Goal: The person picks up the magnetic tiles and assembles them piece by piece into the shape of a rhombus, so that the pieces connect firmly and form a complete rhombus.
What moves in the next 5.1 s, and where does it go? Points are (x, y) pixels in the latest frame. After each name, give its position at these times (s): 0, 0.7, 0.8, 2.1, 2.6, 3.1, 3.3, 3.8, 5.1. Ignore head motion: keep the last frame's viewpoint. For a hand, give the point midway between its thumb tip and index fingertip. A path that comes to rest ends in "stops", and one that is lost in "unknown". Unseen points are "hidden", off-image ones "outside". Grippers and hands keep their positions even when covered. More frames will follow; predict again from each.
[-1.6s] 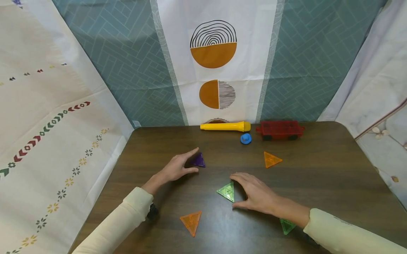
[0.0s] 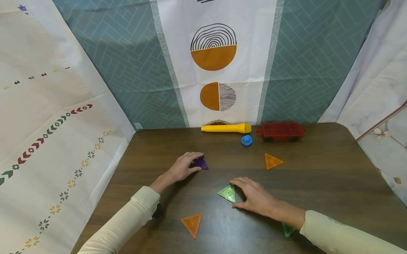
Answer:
purple triangular magnetic tile: (200, 164) (201, 163) (201, 163) (218, 176) (221, 182) stops
left hand: (201, 162) (200, 159) (199, 158) (215, 170) (218, 174) (218, 175) (218, 175) (218, 176) (225, 184)

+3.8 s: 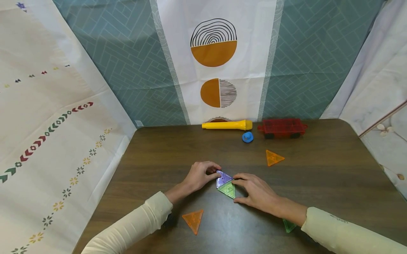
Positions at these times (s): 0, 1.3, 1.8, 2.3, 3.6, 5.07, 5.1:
orange triangular magnetic tile: (194, 219) (194, 219) (194, 219) (194, 219) (193, 221) (209, 202) (210, 200)
left hand: (219, 172) (226, 180) (223, 180) (210, 182) (198, 224) (205, 195) (206, 194)

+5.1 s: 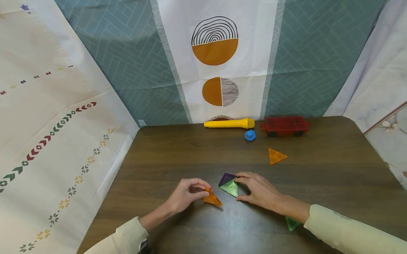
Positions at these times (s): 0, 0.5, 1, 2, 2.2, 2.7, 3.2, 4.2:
orange triangular magnetic tile: (212, 198) (224, 193) (230, 192) stops
left hand: (208, 192) (221, 188) (226, 190) (226, 190) (226, 191) (227, 189) (220, 186) (222, 184)

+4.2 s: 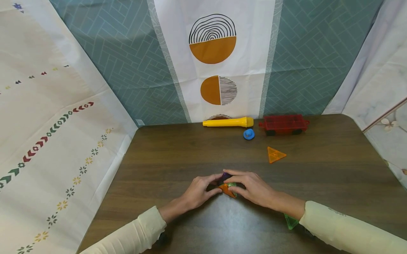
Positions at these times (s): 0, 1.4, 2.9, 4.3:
left hand: (221, 184) (223, 185) (252, 192) unknown
right hand: (225, 187) (226, 185) (270, 152) (273, 153)

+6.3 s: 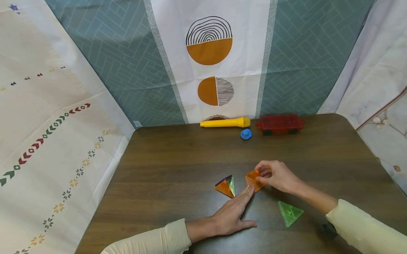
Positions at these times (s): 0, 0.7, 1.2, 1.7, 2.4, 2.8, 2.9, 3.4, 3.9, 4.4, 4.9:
green triangular magnetic tile: (289, 212) (289, 212) (289, 212) (289, 212) (284, 206) (279, 199) (277, 197) (264, 196) (260, 193) (258, 190) (259, 189)
right hand: (255, 177) (276, 202) (278, 211) (281, 211) (278, 203) (276, 201) (274, 200) (265, 196) (261, 191) (259, 188) (265, 178)

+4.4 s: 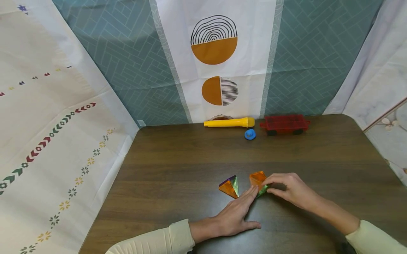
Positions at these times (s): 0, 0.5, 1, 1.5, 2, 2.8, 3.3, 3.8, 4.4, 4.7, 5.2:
left hand: (259, 207) (259, 199) (262, 191) (263, 191) (261, 193) (260, 193) (258, 195) (238, 184) (229, 184) (230, 185) (234, 185)
right hand: (264, 189) (270, 179) (262, 180) (259, 181) (258, 183) stops

